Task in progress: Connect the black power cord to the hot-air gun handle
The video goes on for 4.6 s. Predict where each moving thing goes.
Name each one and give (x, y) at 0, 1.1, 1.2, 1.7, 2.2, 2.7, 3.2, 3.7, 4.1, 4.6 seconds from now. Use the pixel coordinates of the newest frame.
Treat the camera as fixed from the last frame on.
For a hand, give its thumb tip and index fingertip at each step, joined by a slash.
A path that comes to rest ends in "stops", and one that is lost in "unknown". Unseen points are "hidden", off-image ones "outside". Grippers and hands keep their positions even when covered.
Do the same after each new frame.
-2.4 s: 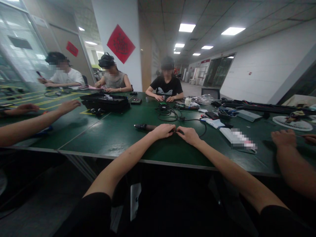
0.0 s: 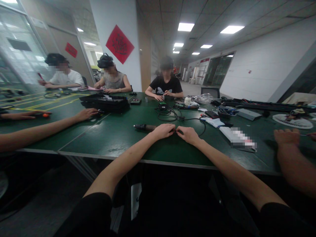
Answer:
dark cylindrical hot-air gun handle: (152, 128) (152, 128) (152, 128) (152, 128) (151, 127) (156, 122) (155, 120) (155, 121) stops
left hand: (174, 132)/(174, 131) (173, 133)/(174, 131) (173, 132)/(174, 130) (173, 133)/(174, 130) (174, 132)/(173, 130) (176, 128)/(173, 129) (173, 125)/(172, 124) (170, 128)/(173, 125) stops
right hand: (178, 132)/(177, 132) (178, 132)/(177, 132) (178, 132)/(177, 132) (178, 132)/(177, 132) (177, 131)/(176, 130) (178, 127)/(175, 127) (176, 122)/(174, 122) (177, 123)/(175, 123) (178, 124)/(176, 123) (179, 123)/(177, 123)

